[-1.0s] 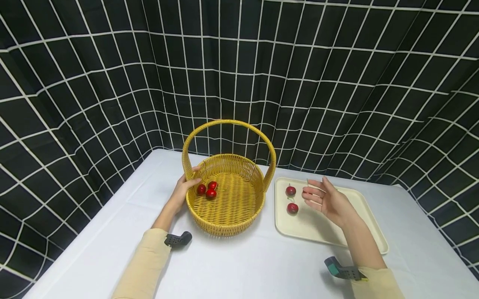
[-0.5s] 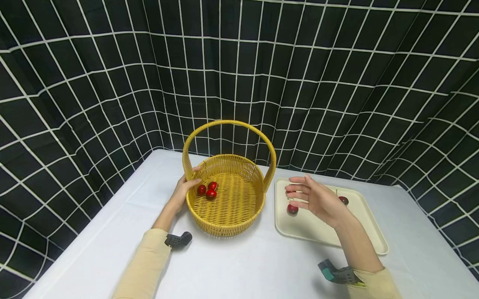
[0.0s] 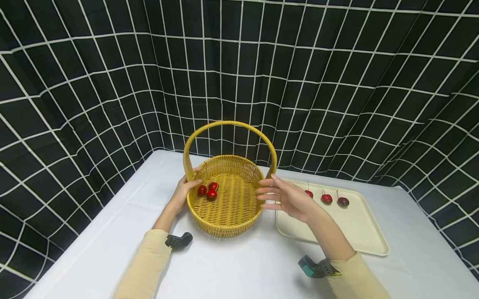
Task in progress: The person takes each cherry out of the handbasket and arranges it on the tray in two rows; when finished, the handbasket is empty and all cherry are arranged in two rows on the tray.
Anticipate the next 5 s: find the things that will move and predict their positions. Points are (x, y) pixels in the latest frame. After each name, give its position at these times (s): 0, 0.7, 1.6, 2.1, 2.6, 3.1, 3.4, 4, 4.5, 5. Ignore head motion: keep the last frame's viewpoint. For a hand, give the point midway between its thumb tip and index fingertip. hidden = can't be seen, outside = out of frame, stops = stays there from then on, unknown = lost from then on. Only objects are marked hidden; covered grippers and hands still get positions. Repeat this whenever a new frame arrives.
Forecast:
red cherry: (212, 195) (212, 195) (212, 195) (206, 200) (200, 202) (198, 203) (199, 207) (211, 203) (226, 193) (246, 195)
right hand: (269, 181) (242, 179) (225, 184) (211, 192) (206, 195) (202, 198) (200, 204) (212, 200) (227, 190) (247, 191)

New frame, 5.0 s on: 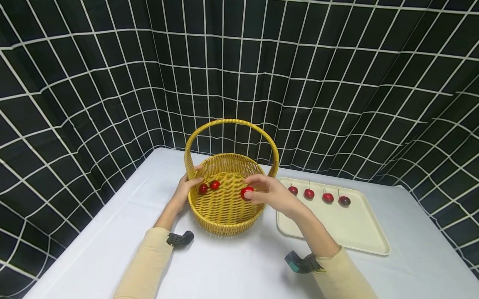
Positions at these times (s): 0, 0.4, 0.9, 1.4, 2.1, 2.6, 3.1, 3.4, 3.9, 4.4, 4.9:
red cherry: (247, 194) (268, 197) (294, 206) (311, 212) (313, 214) (315, 214) (314, 212) (314, 213) (313, 213) stops
right hand: (249, 190) (270, 193) (297, 200) (315, 210) (317, 212) (323, 210) stops

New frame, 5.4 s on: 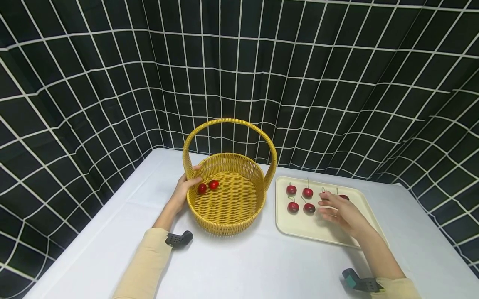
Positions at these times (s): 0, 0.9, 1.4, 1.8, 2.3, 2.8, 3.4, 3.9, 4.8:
red cherry: (202, 189) (202, 189) (202, 189) (202, 189) (202, 189) (202, 189) (202, 189) (201, 191) (198, 204)
right hand: (326, 195) (295, 183) (267, 179) (250, 176) (232, 177) (222, 175) (214, 177) (210, 180) (199, 200)

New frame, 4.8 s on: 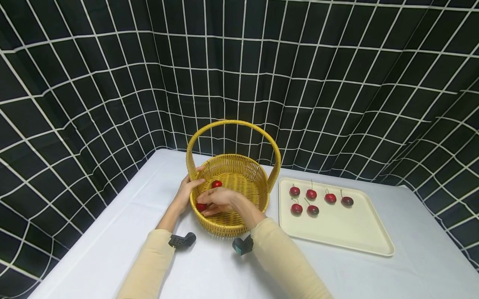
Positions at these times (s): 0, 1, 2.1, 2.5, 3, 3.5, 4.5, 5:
red cherry: (201, 205) (220, 199) (260, 201) (283, 208) (312, 212) (327, 214) (333, 216) (333, 212)
right hand: (202, 201) (222, 197) (262, 199) (286, 205) (316, 209) (332, 211) (338, 213) (340, 211)

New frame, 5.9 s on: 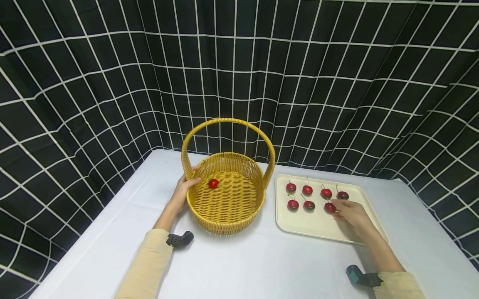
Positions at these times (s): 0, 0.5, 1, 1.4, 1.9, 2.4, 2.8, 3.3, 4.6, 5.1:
right hand: (341, 203) (345, 202) (348, 201) (337, 200) (313, 197) (287, 192) (270, 185) (252, 176) (226, 172) (223, 168)

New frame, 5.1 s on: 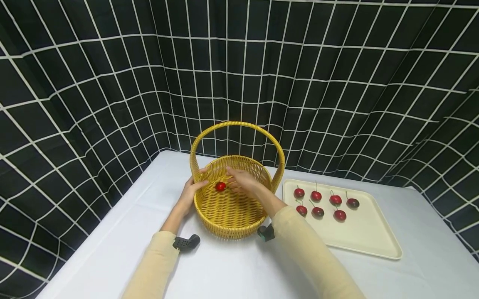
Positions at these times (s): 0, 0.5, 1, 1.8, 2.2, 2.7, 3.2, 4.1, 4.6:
red cherry: (221, 187) (221, 186) (218, 191) (205, 205) (206, 207) (208, 198) (221, 188) (241, 183) (253, 187)
right hand: (231, 171) (225, 172) (223, 178) (209, 197) (207, 204) (211, 197) (224, 186) (244, 182) (257, 188)

